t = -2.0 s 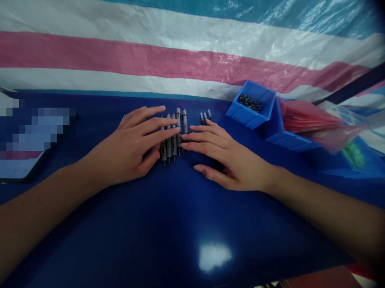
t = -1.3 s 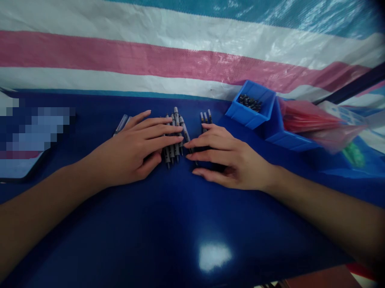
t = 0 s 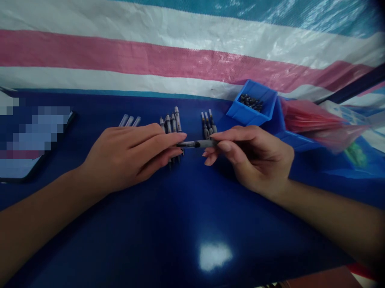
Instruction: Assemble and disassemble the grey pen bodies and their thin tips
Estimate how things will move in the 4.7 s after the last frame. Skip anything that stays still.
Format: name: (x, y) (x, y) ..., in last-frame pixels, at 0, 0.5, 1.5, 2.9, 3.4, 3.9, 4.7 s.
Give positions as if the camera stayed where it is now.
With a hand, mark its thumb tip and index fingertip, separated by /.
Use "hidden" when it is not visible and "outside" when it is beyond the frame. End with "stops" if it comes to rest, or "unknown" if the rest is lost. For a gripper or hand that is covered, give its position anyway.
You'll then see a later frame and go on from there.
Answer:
grey pen grip section with refill: (203, 144) (201, 138) (201, 138) (211, 133) (214, 135) (214, 136) (212, 140)
translucent pen barrel: (183, 145) (181, 141) (178, 140) (139, 91) (129, 92) (134, 94) (135, 101)
left hand: (171, 151)/(184, 137) (172, 149)/(173, 143) (174, 150)/(175, 142) (151, 113)/(147, 89) (155, 111)/(140, 73) (166, 120)/(141, 75) (149, 108)/(145, 92)
right hand: (217, 149)/(213, 138) (215, 148)/(217, 133) (210, 148)/(210, 130) (215, 146)/(210, 130) (214, 146)/(226, 97) (213, 148)/(223, 104) (211, 151)/(216, 108)

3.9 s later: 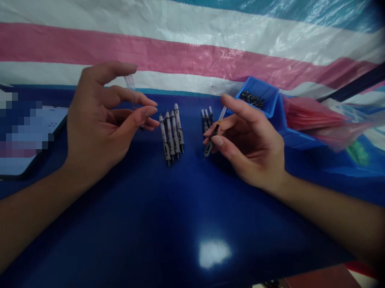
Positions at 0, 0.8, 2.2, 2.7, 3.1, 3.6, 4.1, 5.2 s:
grey pen grip section with refill: (215, 133) (213, 136) (204, 147) (194, 130) (194, 139) (194, 139) (185, 126) (188, 127)
translucent pen barrel: (132, 88) (134, 96) (113, 123) hidden hidden hidden hidden hidden
left hand: (166, 116)/(140, 69) (149, 104)/(145, 87) (183, 169)/(198, 150) (171, 132)/(173, 124) (175, 141)/(183, 135) (173, 144)/(191, 137) (170, 128)/(170, 120) (168, 130)/(172, 121)
right hand: (214, 145)/(225, 99) (212, 148)/(217, 104) (211, 151)/(232, 131) (218, 139)/(219, 132) (213, 142)/(217, 162) (208, 145)/(205, 137) (213, 137)/(213, 126) (212, 137)/(214, 129)

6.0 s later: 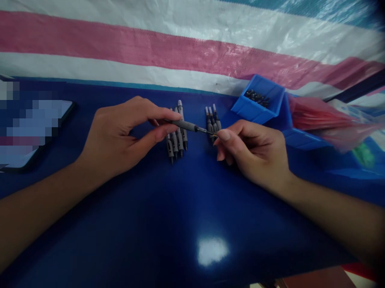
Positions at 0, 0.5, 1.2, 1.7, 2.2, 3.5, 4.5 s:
grey pen grip section with refill: (195, 128) (196, 131) (195, 129) (196, 133) (198, 132) (203, 153) (209, 126)
left hand: (175, 128)/(182, 120) (179, 129)/(175, 135) (172, 129)/(179, 122) (181, 134)/(174, 139) (174, 138)/(181, 130) (183, 152)/(195, 146) (169, 124)/(171, 127)
right hand: (217, 132)/(219, 149) (216, 134)/(218, 144) (214, 138)/(215, 135) (215, 138)/(215, 138) (216, 148)/(221, 121) (211, 166)/(199, 154) (209, 122)/(207, 97)

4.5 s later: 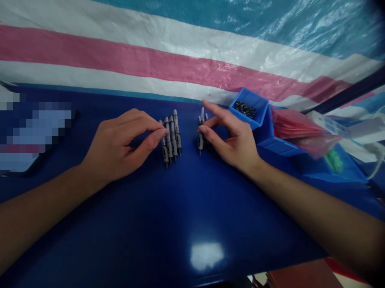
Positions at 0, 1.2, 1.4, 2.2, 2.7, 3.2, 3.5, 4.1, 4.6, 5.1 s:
grey pen: (177, 132) (177, 132) (177, 132) (177, 132) (184, 132) (187, 132) (185, 132) (187, 132) (190, 133) (195, 116)
left hand: (165, 133)/(167, 135) (165, 131)/(166, 136) (166, 132)/(166, 136) (179, 165)/(182, 139) (180, 164)/(182, 141) (180, 164)/(182, 142) (179, 163)/(181, 142) (180, 163)/(181, 142) (179, 163)/(181, 142) (172, 145)/(175, 133)
right hand: (202, 131)/(199, 109) (194, 154)/(191, 143) (195, 150)/(191, 140) (191, 175)/(176, 156) (193, 169)/(182, 151) (193, 164)/(189, 154) (191, 166)/(183, 148) (192, 162)/(185, 147) (194, 159)/(193, 149) (219, 123)/(217, 123)

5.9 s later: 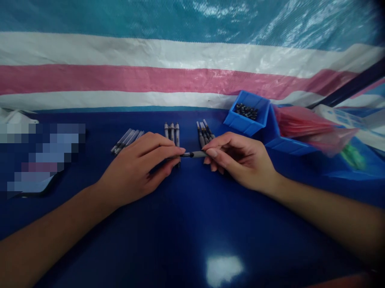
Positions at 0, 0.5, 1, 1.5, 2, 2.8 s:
left hand: (174, 159)/(188, 155) (175, 159)/(187, 155) (172, 156)/(185, 151) (175, 159)/(185, 151) (177, 156)/(181, 147) (176, 159)/(185, 151)
right hand: (206, 153)/(206, 153) (203, 158)/(205, 154) (205, 160)/(204, 154) (207, 160)/(202, 154) (211, 146)/(208, 145) (210, 150)/(205, 147)

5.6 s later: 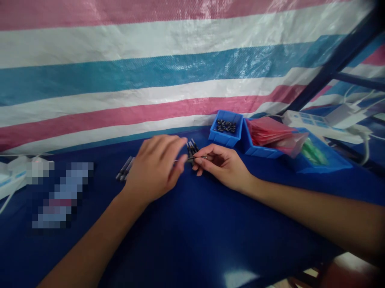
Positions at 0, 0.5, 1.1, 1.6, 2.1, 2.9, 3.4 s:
left hand: (180, 156)/(184, 144) (181, 168)/(186, 160) (184, 172)/(188, 160) (187, 171)/(187, 158) (186, 170)/(183, 164) (177, 161)/(174, 155) (179, 163)/(177, 158)
right hand: (195, 162)/(196, 159) (194, 165)/(195, 164) (194, 167)/(192, 165) (194, 167)/(192, 165) (195, 164)/(195, 162) (197, 158)/(199, 155) (201, 149)/(204, 152)

